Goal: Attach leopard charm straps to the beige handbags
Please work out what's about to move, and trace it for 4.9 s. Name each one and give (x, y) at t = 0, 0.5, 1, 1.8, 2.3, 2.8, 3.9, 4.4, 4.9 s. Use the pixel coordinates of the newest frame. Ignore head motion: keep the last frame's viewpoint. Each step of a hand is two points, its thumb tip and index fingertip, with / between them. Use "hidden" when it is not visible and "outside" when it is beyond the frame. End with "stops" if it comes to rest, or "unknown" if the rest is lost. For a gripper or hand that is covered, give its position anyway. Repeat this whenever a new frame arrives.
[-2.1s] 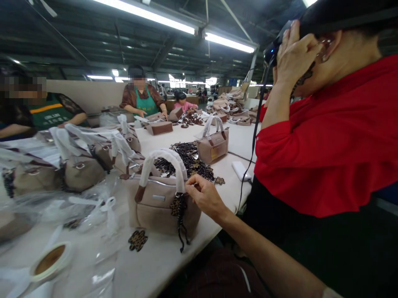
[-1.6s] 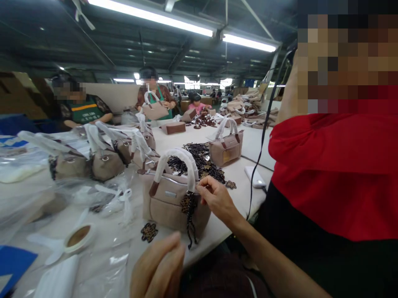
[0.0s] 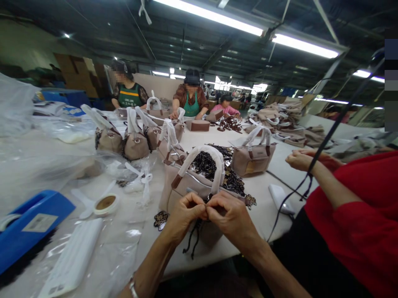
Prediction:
beige handbag with leopard charm: (195, 193) (196, 190) (194, 198) (187, 203) (186, 148) (185, 121) (175, 126) stops
beige handbag with leopard charm: (171, 152) (171, 152) (171, 152) (171, 152) (171, 152) (166, 150) (157, 151) (149, 167) (155, 176)
left hand: (207, 206)/(201, 209) (207, 211)/(209, 214) (209, 214)/(214, 219) (188, 205)/(193, 198) (157, 189)/(160, 180) (174, 149)/(165, 137) (156, 135)/(155, 140) (147, 143)/(147, 148) (144, 152)/(140, 157)
right hand: (210, 207)/(206, 213) (213, 211)/(211, 217) (211, 213)/(215, 217) (219, 204)/(221, 203) unknown

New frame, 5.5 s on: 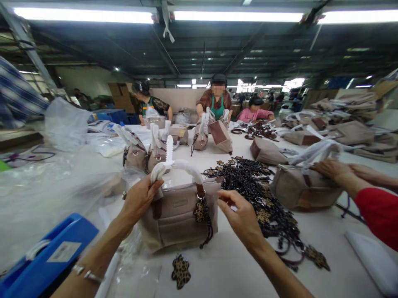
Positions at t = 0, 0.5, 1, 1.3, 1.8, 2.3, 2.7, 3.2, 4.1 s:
beige handbag with leopard charm: (179, 215) (198, 218) (202, 228) (204, 217) (208, 222) (208, 218) (216, 226) (222, 226) (225, 221)
small clear plastic packet: (152, 213) (152, 213) (152, 213) (152, 213) (152, 213) (152, 213) (152, 213) (140, 204) (161, 281)
left hand: (161, 179)/(159, 181) (183, 176)/(179, 167) (183, 204)/(182, 191) (185, 199)/(184, 188) (170, 212)/(175, 207) (201, 238)/(196, 216) (174, 228)/(178, 219) (146, 216)/(150, 213) (166, 229)/(169, 233)
right hand: (221, 200)/(218, 194) (225, 215)/(223, 203) (212, 257)/(214, 242) (219, 249)/(223, 226) (247, 242)/(240, 226) (238, 250)/(232, 237) (254, 256)/(253, 231) (264, 249)/(262, 229) outside/(179, 274)

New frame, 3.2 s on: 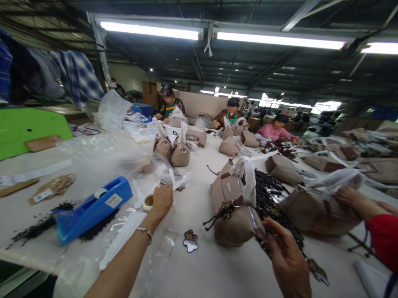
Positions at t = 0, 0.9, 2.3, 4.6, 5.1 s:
small clear plastic packet: (169, 180) (192, 222) (197, 241) (185, 181) (183, 200)
left hand: (171, 192)/(173, 191) (192, 200)/(192, 205) (202, 222)/(204, 235) (189, 194)/(186, 198) (223, 210)/(224, 205)
right hand: (268, 234)/(268, 222) (200, 244)/(202, 228) (209, 228)/(205, 217) (215, 277)/(220, 294) (271, 276)/(269, 273)

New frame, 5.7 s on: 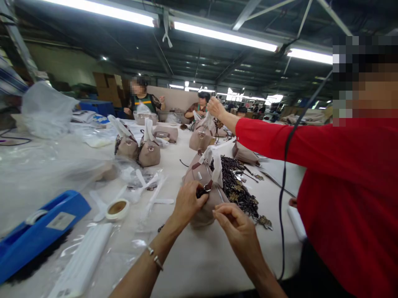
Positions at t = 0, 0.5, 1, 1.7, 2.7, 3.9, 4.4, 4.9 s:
beige handbag with leopard charm: (204, 192) (199, 189) (196, 186) (190, 185) (190, 186) (192, 187) (190, 187) (188, 186)
left hand: (204, 195)/(203, 191) (199, 195)/(199, 195) (197, 201)/(198, 197) (197, 202)/(196, 201) (202, 194)/(201, 202) (200, 196)/(202, 196) (201, 198)/(203, 197) (200, 196)/(201, 200)
right hand: (218, 214)/(217, 216) (216, 204)/(215, 207) (205, 211)/(204, 216) (205, 196)/(203, 200) (206, 196)/(203, 202) (209, 200)/(207, 201) (210, 197)/(208, 202) (207, 198)/(206, 203)

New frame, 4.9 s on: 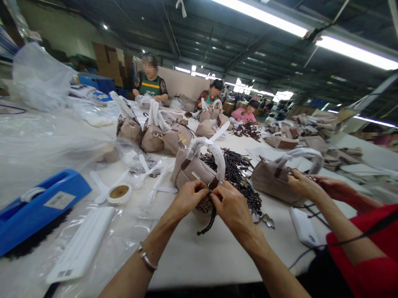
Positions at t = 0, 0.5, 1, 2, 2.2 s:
left hand: (208, 190)/(209, 194) (208, 190)/(204, 191) (203, 185)/(204, 188) (207, 191)/(206, 183) (207, 190)/(205, 183)
right hand: (215, 193)/(214, 198) (219, 191)/(217, 194) (214, 193)/(212, 194) (213, 193)/(211, 198) (213, 192)/(210, 188)

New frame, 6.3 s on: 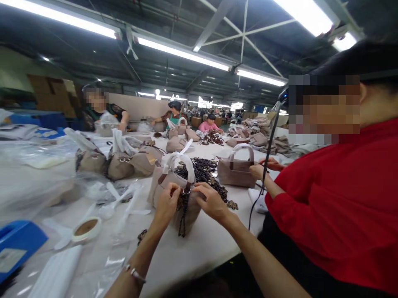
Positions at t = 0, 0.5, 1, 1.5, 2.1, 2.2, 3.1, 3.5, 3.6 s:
beige handbag with leopard charm: (175, 195) (168, 193) (168, 193) (171, 192) (171, 193) (170, 193) (165, 191) stops
left hand: (180, 188)/(179, 193) (180, 192)/(181, 196) (183, 196)/(183, 202) (185, 194)/(183, 196) (180, 196)/(180, 192) (179, 196)/(177, 195) (173, 198)/(174, 198) stops
right hand: (199, 198)/(191, 193) (188, 199)/(186, 200) (188, 201)/(186, 202) (188, 198)/(185, 198) (188, 197)/(185, 200) (187, 198)/(184, 201) (178, 200)/(178, 198) stops

